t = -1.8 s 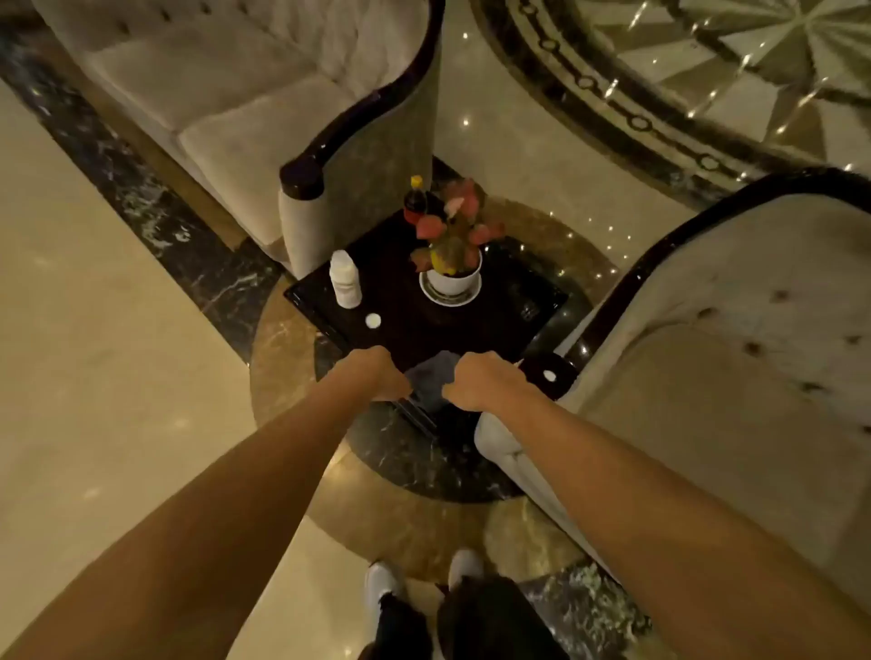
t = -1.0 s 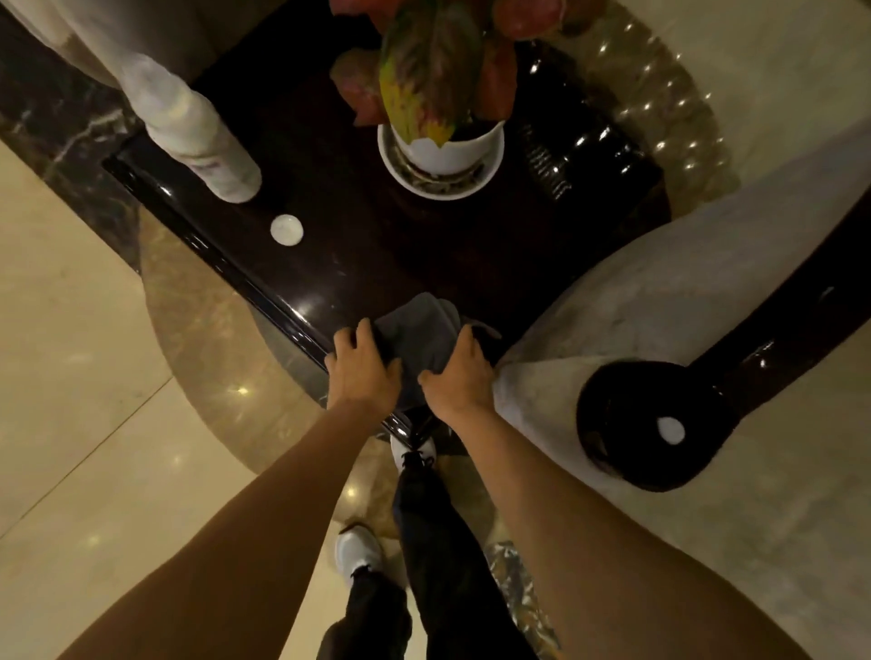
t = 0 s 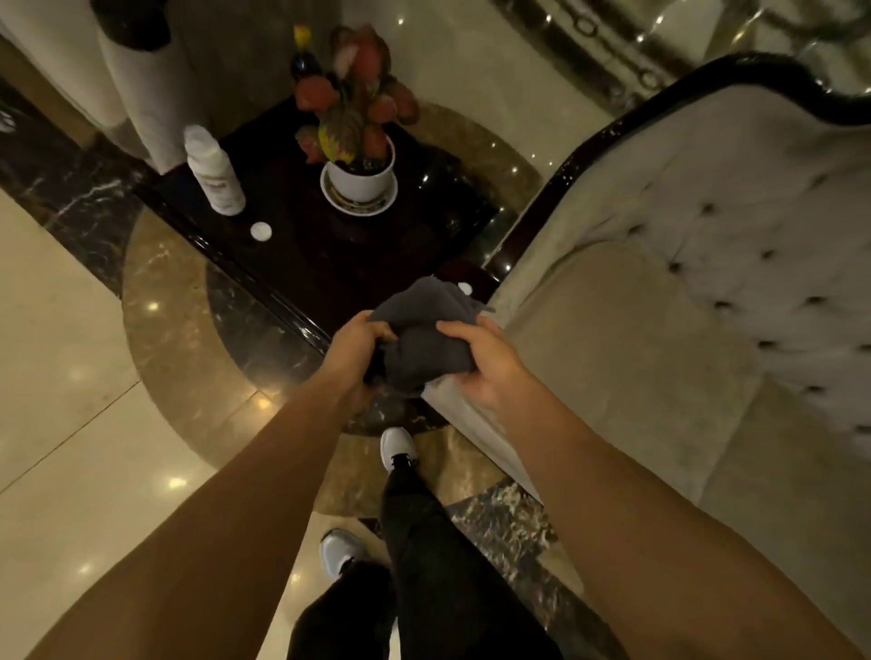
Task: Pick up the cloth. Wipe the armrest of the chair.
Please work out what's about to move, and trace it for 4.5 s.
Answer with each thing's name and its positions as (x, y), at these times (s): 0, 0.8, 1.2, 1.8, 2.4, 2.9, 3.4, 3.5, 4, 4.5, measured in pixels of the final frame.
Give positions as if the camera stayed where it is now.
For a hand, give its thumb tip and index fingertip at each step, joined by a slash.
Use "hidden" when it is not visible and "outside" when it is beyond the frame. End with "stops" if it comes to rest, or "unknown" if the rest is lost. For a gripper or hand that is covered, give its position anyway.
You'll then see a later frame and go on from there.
dark grey cloth: (425, 333) (494, 275) (506, 260) (478, 283) (487, 271) (509, 246) (517, 249) (542, 207) (563, 188) (568, 180)
left hand: (394, 343)/(400, 321) (463, 307)/(457, 318) (423, 305)/(426, 305) (413, 314)/(421, 308) (417, 292)/(419, 288) (470, 264)/(441, 259) (474, 260)/(446, 257) (473, 259)/(445, 257) (474, 262)/(446, 263) (544, 224)/(514, 233)
right hand: (434, 327)/(442, 316) (457, 289)/(461, 256) (481, 265)/(476, 237) (447, 320)/(434, 286) (469, 266)/(465, 240) (493, 262)/(482, 237) (512, 260)/(492, 240) (531, 216)/(516, 198) (551, 188)/(545, 170) (560, 177)/(555, 162)

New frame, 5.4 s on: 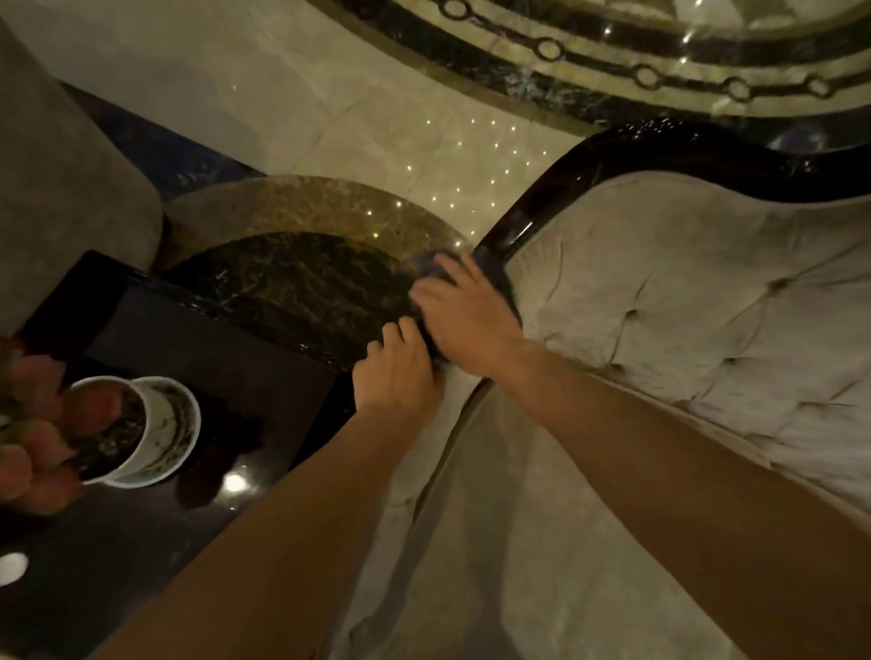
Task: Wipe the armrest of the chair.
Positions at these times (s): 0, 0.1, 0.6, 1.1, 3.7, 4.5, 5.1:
dark grey cloth: (465, 293) (470, 291) (511, 243) (538, 218) outside outside outside
left hand: (439, 358)/(410, 332) (437, 353)/(409, 329) (473, 294)/(439, 286) (461, 261)/(437, 278) outside outside outside
right hand: (434, 317)/(421, 294) (459, 299)/(441, 276) (492, 260)/(474, 205) (532, 212)/(517, 168) outside outside outside

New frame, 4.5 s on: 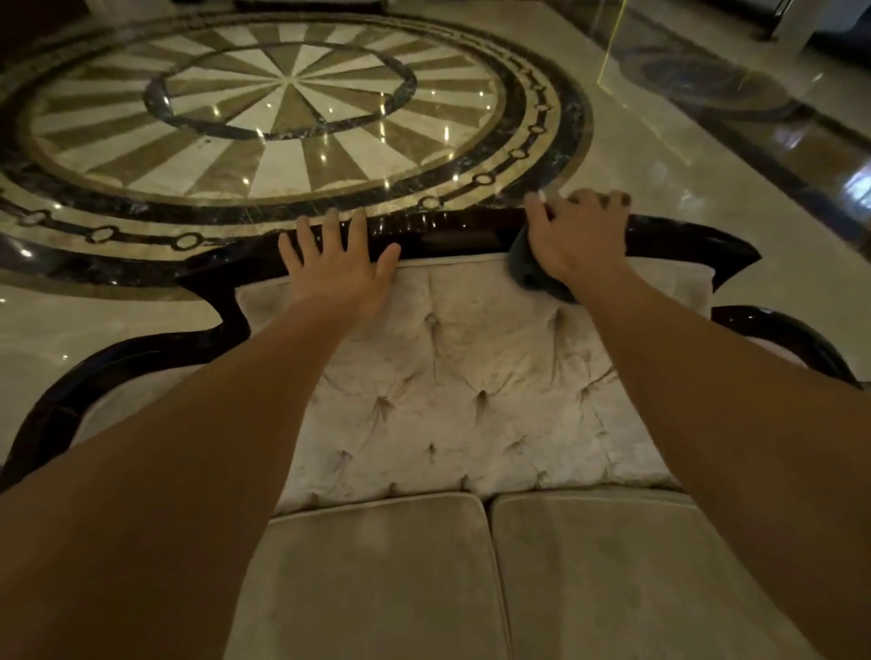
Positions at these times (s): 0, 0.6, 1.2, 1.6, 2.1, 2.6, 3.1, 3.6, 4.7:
dark grey cloth: (555, 253) (541, 255) (584, 260) (686, 271) (689, 318) (763, 342) (866, 461) outside outside
left hand: (391, 246)/(355, 209) (389, 249)/(362, 215) (409, 218)/(377, 217) (624, 223)/(578, 217) (738, 270)/(725, 237) (726, 327)/(697, 318) (856, 369)/(825, 352) outside outside
right hand: (535, 199)/(544, 207) (520, 220)/(527, 218) (577, 216)/(573, 217) (696, 239)/(685, 230) (685, 297)/(681, 292) (771, 314)/(758, 309) outside outside outside

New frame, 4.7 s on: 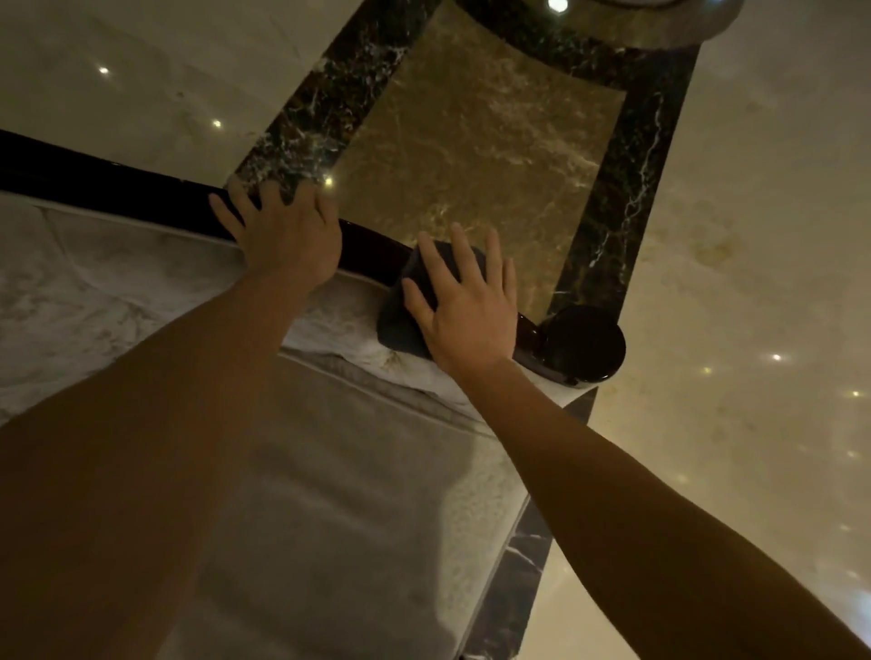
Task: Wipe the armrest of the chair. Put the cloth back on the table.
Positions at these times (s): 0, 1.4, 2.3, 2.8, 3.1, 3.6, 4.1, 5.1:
dark grey cloth: (435, 299) (546, 337) (579, 336) (550, 434) (424, 653) hidden hidden hidden
left hand: (318, 200)/(305, 209) (315, 200)/(297, 211) (324, 198)/(289, 202) (561, 380)/(539, 408) (428, 635)/(426, 608) unknown
right hand: (407, 282)/(425, 244) (519, 315)/(540, 284) (576, 298)/(581, 298) (575, 384)/(556, 409) (466, 598)/(439, 610) unknown

